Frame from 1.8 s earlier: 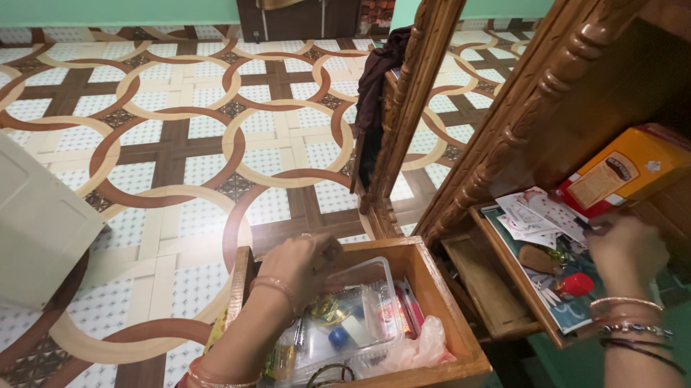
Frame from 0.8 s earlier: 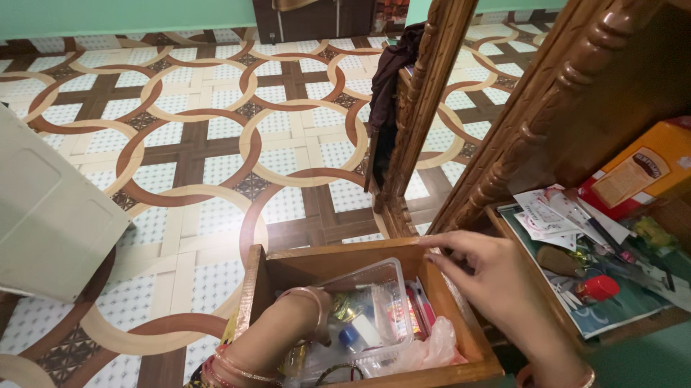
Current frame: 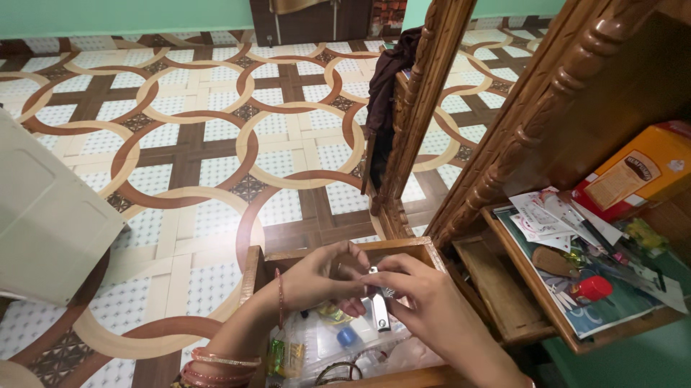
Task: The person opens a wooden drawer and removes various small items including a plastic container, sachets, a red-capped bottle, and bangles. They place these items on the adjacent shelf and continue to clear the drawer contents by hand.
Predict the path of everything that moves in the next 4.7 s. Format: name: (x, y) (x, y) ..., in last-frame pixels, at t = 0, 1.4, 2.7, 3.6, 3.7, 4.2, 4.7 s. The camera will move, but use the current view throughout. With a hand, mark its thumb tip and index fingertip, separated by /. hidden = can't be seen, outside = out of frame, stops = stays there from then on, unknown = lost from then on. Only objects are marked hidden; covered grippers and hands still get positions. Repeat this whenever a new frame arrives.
clear plastic container: (343, 329) (343, 329) (382, 306) (383, 251) (384, 252) (394, 260) (401, 272)
left hand: (362, 288)/(366, 267) (291, 305)/(295, 290) (338, 256)/(341, 234) (306, 226)/(304, 209) (305, 225)/(304, 210) (318, 230)/(313, 210) (335, 235)/(328, 214)
right hand: (387, 304)/(362, 279) (539, 237)/(547, 218) (359, 299)/(352, 288) (673, 257)/(675, 257) (670, 252)/(679, 251) (629, 251)/(627, 240) (577, 224)/(581, 205)

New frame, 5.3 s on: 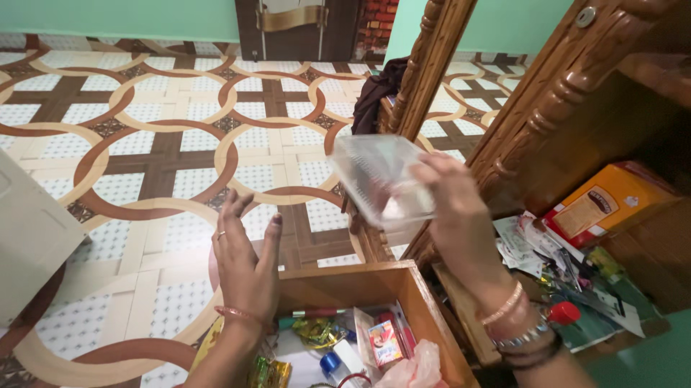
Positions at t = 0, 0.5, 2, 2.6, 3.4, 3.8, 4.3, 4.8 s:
wooden drawer: (335, 334) (335, 334) (348, 345) (309, 346) (217, 381) outside (246, 387) (257, 379)
clear plastic container: (380, 180) (406, 229) hidden hidden hidden hidden hidden (344, 255)
left hand: (279, 219)/(250, 197) (278, 227)/(255, 207) (250, 335)/(232, 308) (202, 339)/(191, 295) (130, 380)/(121, 334) outside/(91, 354) outside/(73, 363) (126, 368)/(122, 331)
right hand: (435, 194)/(417, 167) (458, 230)/(440, 193) (527, 283)/(542, 257) (479, 268)/(491, 241) (354, 360)/(358, 348) outside outside (362, 269)/(369, 258)

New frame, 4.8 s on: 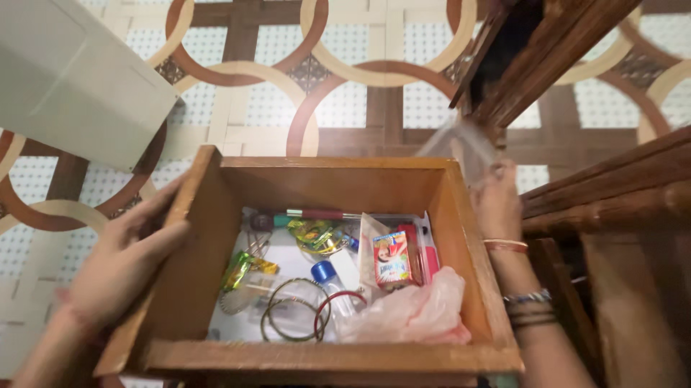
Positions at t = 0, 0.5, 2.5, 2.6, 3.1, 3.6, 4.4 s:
wooden drawer: (324, 269) (343, 254) (344, 318) stops
clear plastic container: (459, 153) (450, 259) hidden outside outside stops
small colourful printed box: (391, 258) (391, 258) (391, 258) (391, 258) (431, 302) outside hidden
left hand: (185, 228)/(187, 185) (232, 211)/(223, 152) unknown
right hand: (478, 178)/(493, 165) (410, 299)/(492, 207) unknown

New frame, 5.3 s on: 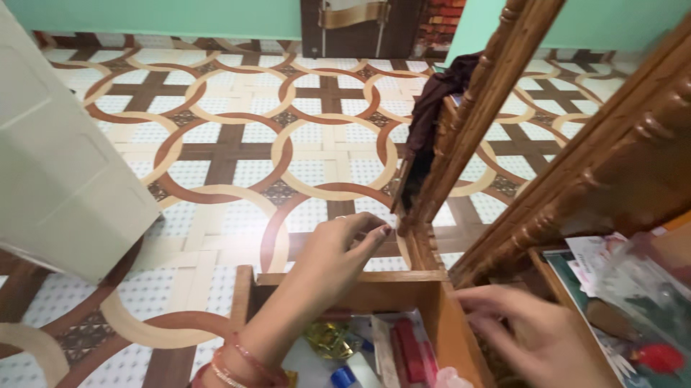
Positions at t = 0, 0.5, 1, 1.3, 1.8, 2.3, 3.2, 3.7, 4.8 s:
green sachet: (328, 338) (328, 338) (324, 337) (348, 310) (395, 257) (392, 252) (360, 216) (365, 222) (548, 274)
yellow-green sachet: hidden hidden hidden hidden hidden hidden hidden (397, 302) (609, 253)
left hand: (383, 230)/(381, 230) (362, 215)/(363, 217) (366, 219)/(367, 216) (369, 222)/(368, 216) (392, 253)/(382, 242) (383, 246)/(378, 241) (358, 209)/(351, 211) (361, 216)/(354, 213) (384, 246)/(393, 241)
right hand: (483, 322)/(467, 299) (326, 329)/(323, 328) (335, 351)/(333, 339) (337, 341)/(338, 335) (412, 269)/(408, 252) (397, 265)/(388, 265) (305, 375)/(304, 348) (417, 296)/(403, 283) (582, 286)/(594, 265)

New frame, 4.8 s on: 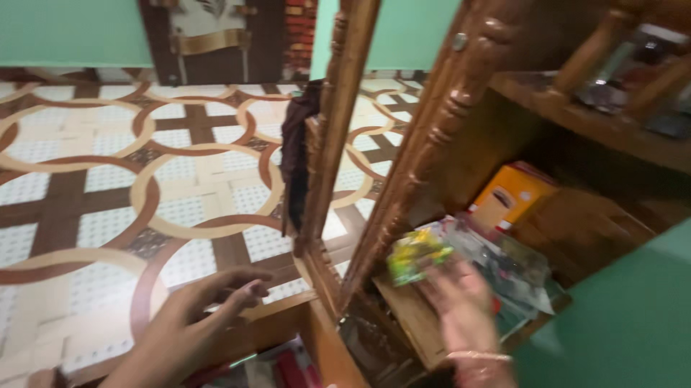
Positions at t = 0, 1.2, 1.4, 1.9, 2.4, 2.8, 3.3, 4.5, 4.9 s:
thin yellow and gold bangles: outside outside outside outside (270, 352) (266, 291) (246, 310) (237, 293) (250, 306)
folded white papers: outside outside outside outside outside outside hidden (265, 380) (261, 371)
left hand: (252, 291)/(265, 281) (199, 246)/(237, 252) (182, 248)/(230, 254) (194, 257)/(230, 263) (224, 272)/(239, 287) (249, 285)/(266, 295) (238, 276)/(259, 309) (238, 295)/(250, 297) (265, 320)/(274, 310)
right hand: (434, 272)/(439, 251) (381, 270)/(370, 255) (273, 372)/(262, 361) outside (284, 340)/(275, 332) (293, 292)/(282, 270) (288, 380)/outside (329, 360)/(323, 353) (328, 372)/(329, 361)

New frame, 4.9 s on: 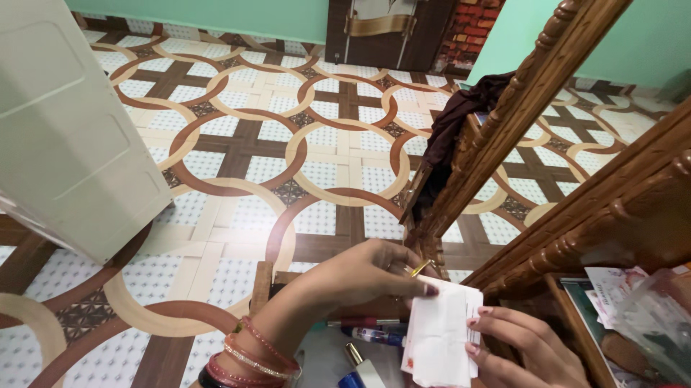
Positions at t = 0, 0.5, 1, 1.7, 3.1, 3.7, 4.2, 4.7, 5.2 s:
thin yellow and gold bangles: (419, 269) (406, 253) (406, 246) (399, 246) (400, 236) (403, 235) (397, 233) (405, 258) (407, 255)
folded white papers: (443, 332) (454, 326) (447, 322) (519, 300) hidden hidden hidden hidden hidden
card of red bindis: (412, 347) (405, 305) (419, 289) (427, 280) (657, 257) hidden hidden hidden hidden
dark patterned metal bangle: hidden hidden hidden hidden hidden hidden hidden (400, 318) (399, 261)
left hand: (430, 288)/(430, 283) (418, 280)/(418, 261) (424, 280)/(414, 256) (414, 256)/(415, 246) (395, 230)/(404, 233) (403, 233)/(415, 232) (405, 241)/(410, 234) (414, 258)/(412, 268) (411, 231)/(424, 246)
right hand: (465, 364)/(471, 355) (503, 368)/(504, 358) (485, 337)/(483, 320) (534, 318)/(534, 305) (683, 245)/(671, 249) (501, 284)/(486, 264) outside/(339, 385) (429, 319)/(414, 295) (444, 286)/(437, 248)

